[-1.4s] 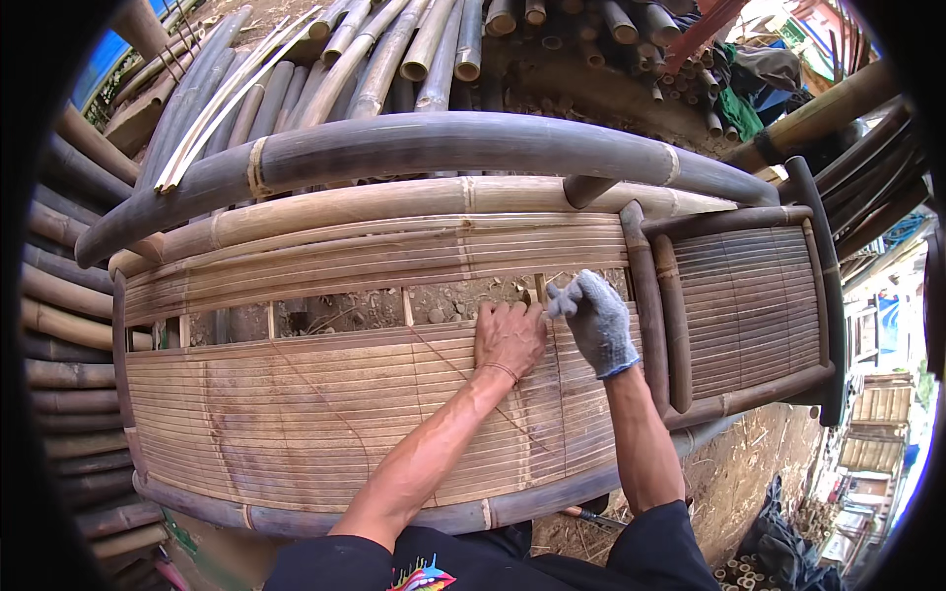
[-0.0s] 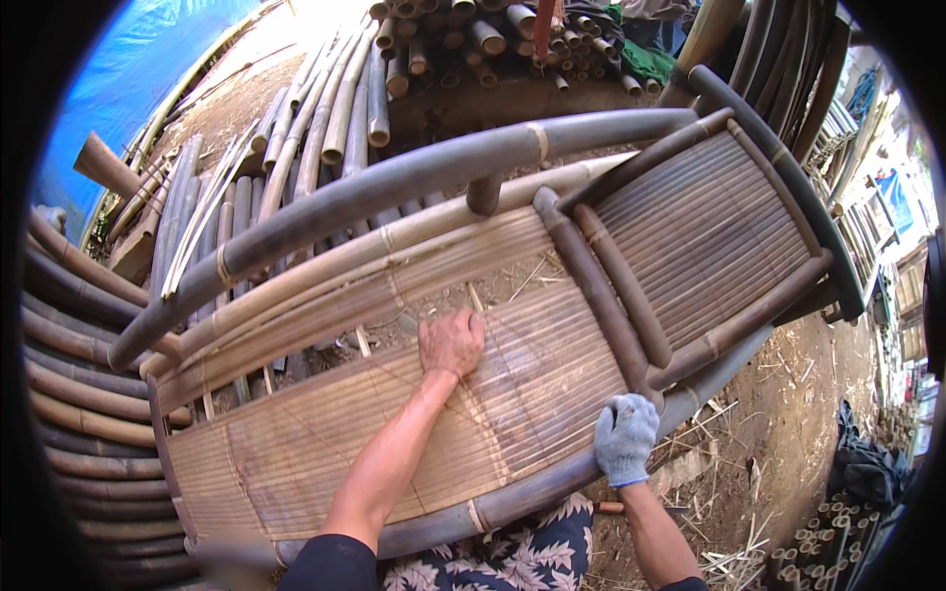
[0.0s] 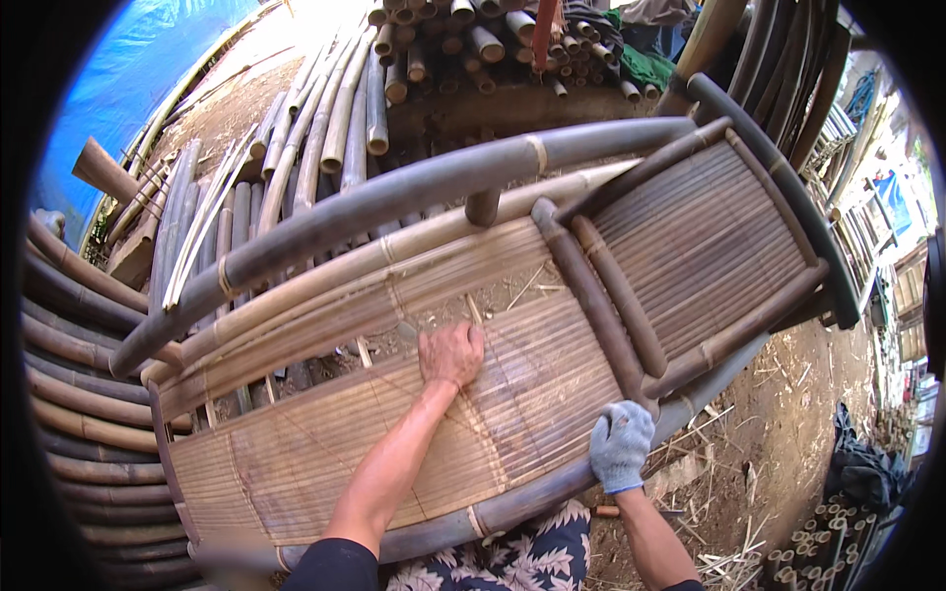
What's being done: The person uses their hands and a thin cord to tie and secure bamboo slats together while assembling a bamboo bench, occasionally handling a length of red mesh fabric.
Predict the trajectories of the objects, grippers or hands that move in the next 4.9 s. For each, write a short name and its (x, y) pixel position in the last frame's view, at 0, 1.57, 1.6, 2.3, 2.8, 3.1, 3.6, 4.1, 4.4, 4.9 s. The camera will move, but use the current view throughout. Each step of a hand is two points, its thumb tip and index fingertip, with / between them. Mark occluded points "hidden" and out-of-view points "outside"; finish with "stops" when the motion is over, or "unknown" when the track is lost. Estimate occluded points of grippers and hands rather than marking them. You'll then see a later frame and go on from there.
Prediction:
red mesh fabric: (542, 34) outside outside hidden outside outside outside outside outside hidden
left hand: (478, 328)/(469, 331) outside outside unknown
right hand: (605, 418)/(607, 412) outside outside unknown

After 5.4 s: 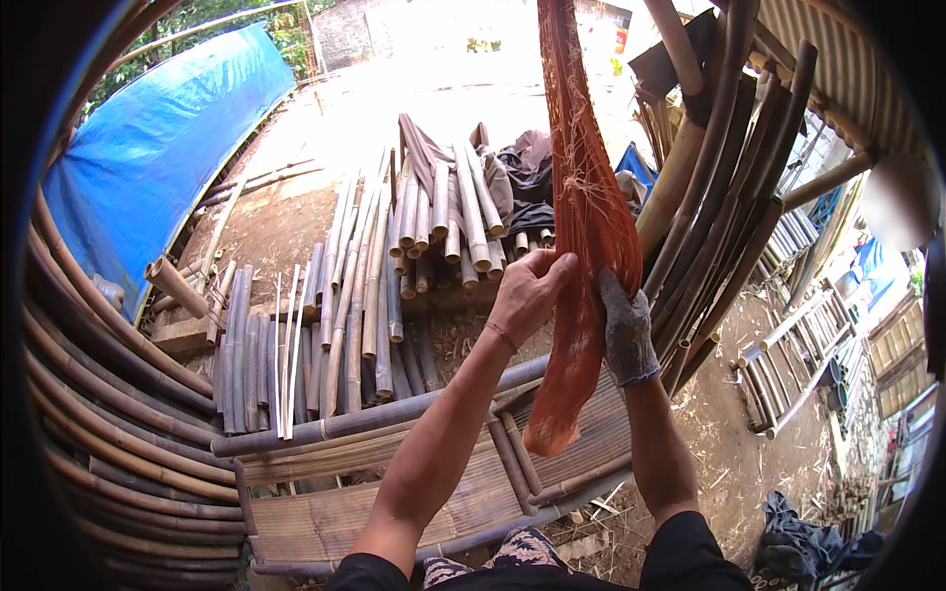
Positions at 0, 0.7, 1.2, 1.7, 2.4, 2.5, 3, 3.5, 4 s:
left hand: (567, 268)/(563, 265) (559, 263)/(554, 259) (419, 513)/(410, 505) (489, 316)/(484, 348) (415, 429)/(412, 408) (472, 319)/(483, 304) (423, 508)/(416, 506) (560, 283)/(566, 273) (544, 264)/(551, 266)
right hand: (607, 273)/(598, 264) (591, 271)/(585, 263) (587, 272)/(582, 274) (594, 272)/(592, 268) (587, 265)/(578, 264) (588, 268)/(578, 266) (592, 272)/(588, 268) (587, 280)/(585, 271) (581, 284)/(582, 272)

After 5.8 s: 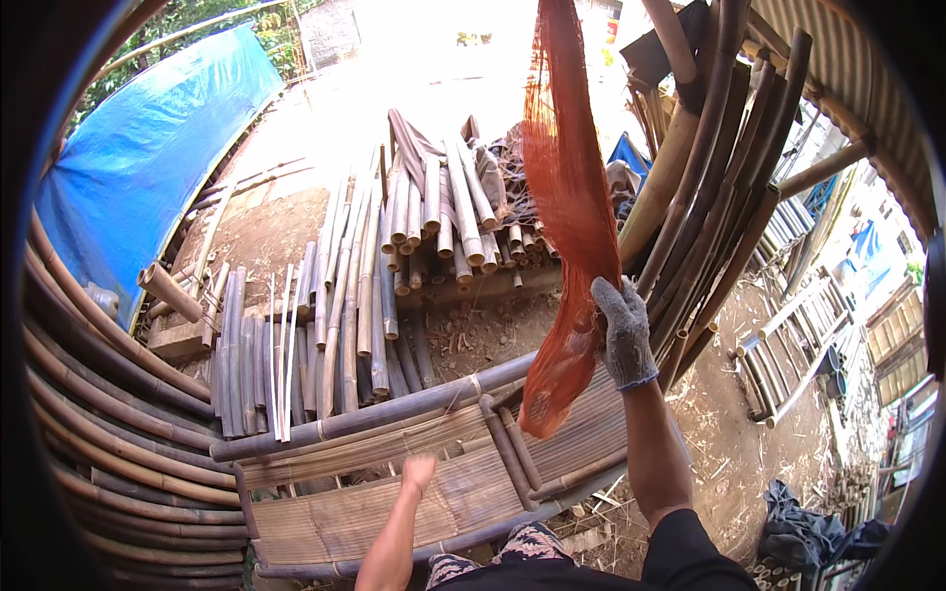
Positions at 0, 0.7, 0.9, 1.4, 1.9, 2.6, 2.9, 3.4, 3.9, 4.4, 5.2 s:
red mesh fabric: (573, 214) (597, 224) (599, 225) (592, 231) (607, 205) (509, 248) stops
thin reddish cord: hidden hidden hidden hidden hidden hidden hidden (446, 563) (466, 544) (419, 568) (354, 581)
left hand: (436, 461)/(429, 467) (561, 251)/(576, 258) (555, 263)/(566, 265) (518, 266)/(528, 269) (410, 566)/(410, 570) outside outside (404, 531)/(415, 535) (438, 538)/(446, 540) (421, 577)/(429, 582) (336, 555)/(351, 554)
right hand: (606, 285)/(599, 277) (620, 294)/(611, 282) (623, 291)/(613, 280) (612, 289)/(606, 281) (606, 274)/(626, 263) (589, 402)/(580, 399) (605, 427)/(611, 421) outside/(502, 590) (496, 554)/(498, 533) (419, 567)/(410, 559) outside

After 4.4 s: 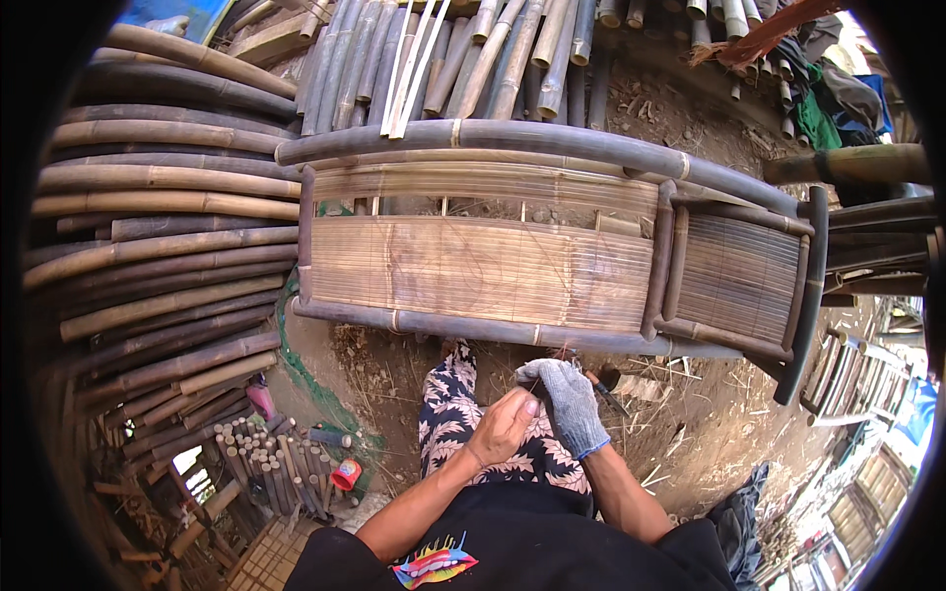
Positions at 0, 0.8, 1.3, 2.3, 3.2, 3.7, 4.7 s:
thin reddish cord: (532, 387) (421, 374) (447, 362) (435, 366) (402, 291) (387, 286) (381, 300)
left hand: (532, 402)/(533, 408) (407, 330)/(429, 332) (447, 369)/(458, 373) (423, 319)/(436, 322) (392, 307)/(395, 308) (377, 293)/(388, 296) (366, 302)/(375, 301)
right hand: (536, 388)/(527, 370) (427, 405)/(431, 406) (451, 360)/(449, 348) (440, 383)/(445, 396) (408, 265)/(417, 267) (394, 253)/(396, 268) (389, 287)/(387, 294)

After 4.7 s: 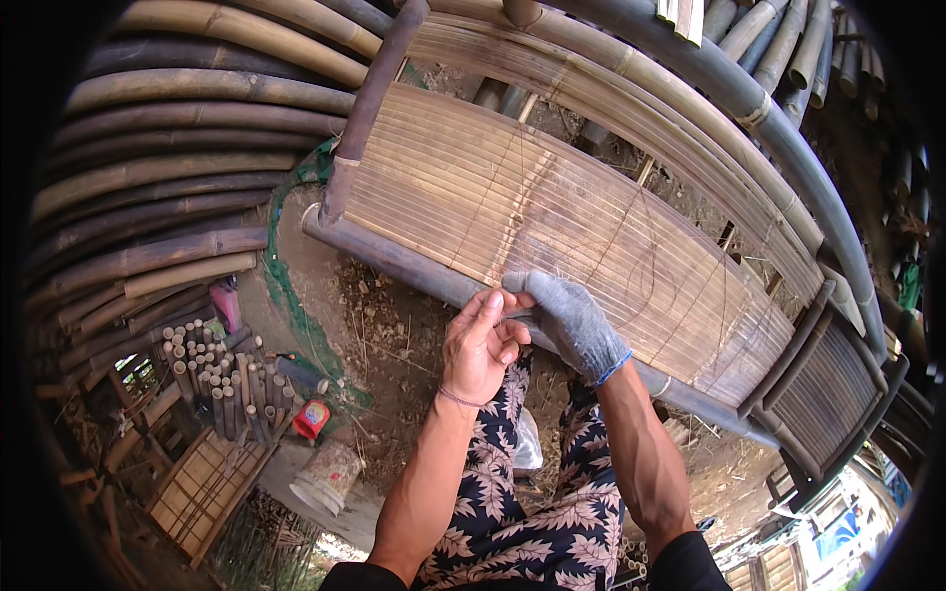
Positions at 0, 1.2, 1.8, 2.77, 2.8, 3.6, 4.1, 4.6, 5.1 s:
thin reddish cord: (513, 295) (562, 260) (558, 266) (545, 278) (545, 279) (549, 277) (546, 272) (537, 282) (555, 322)
left hand: (489, 295)/(507, 298) (533, 273)/(530, 276) (549, 278)/(555, 266) (528, 291)/(534, 283) (530, 291)/(535, 284) (542, 282)/(537, 275) (536, 276)/(532, 263) (511, 293)/(511, 288) (298, 429)/(280, 418)
right hand: (535, 276)/(518, 281) (587, 269)/(589, 259) (579, 272)/(577, 227) (561, 306)/(562, 264) (558, 305)/(557, 268) (562, 286)/(561, 263) (558, 278)/(561, 265) (554, 284)/(559, 273) (696, 256)/(703, 245)

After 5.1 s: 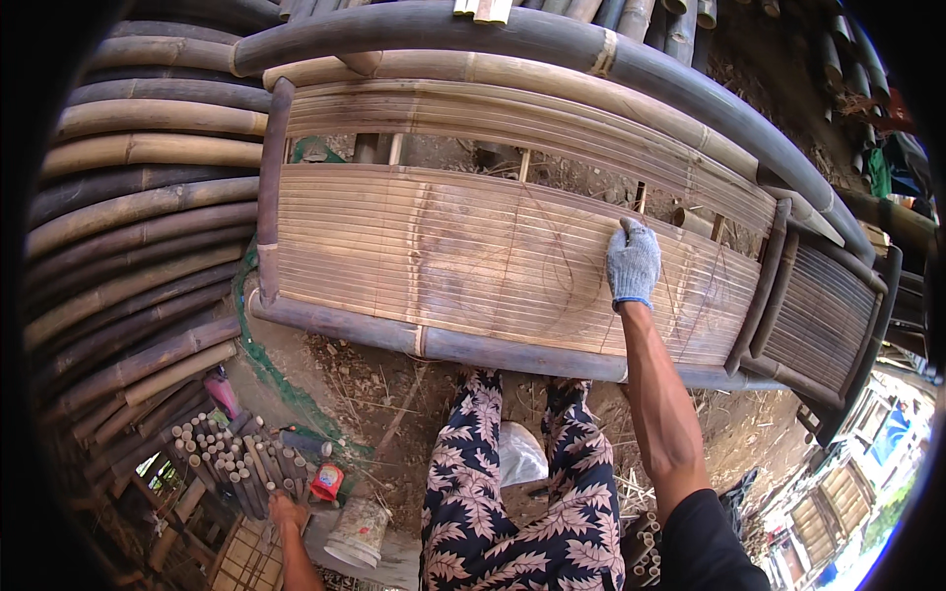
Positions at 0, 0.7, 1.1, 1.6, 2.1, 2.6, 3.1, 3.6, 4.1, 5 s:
thin reddish cord: (488, 340) (554, 301) (518, 448) (519, 457) (544, 470) (608, 444) (630, 512) (658, 446) (634, 449) (451, 393)
left hand: (298, 491)/(281, 484) (524, 254)/(518, 252) (449, 517)/(446, 516) (195, 510)/(203, 509) (354, 443)/(349, 421) (568, 307)/(584, 314) (580, 503)/(557, 501) (645, 389)/(652, 382) (666, 428)/(655, 410) (302, 465)/(302, 462)
right hand: (614, 231)/(619, 217) (589, 354)/(588, 346) (604, 360)/(591, 364) (735, 366)/(728, 366) (710, 448)/(697, 449) (650, 521)/(637, 532) (689, 497)/(693, 491) (667, 482)/(660, 482) (617, 484)/(618, 477) (573, 332)/(585, 306)

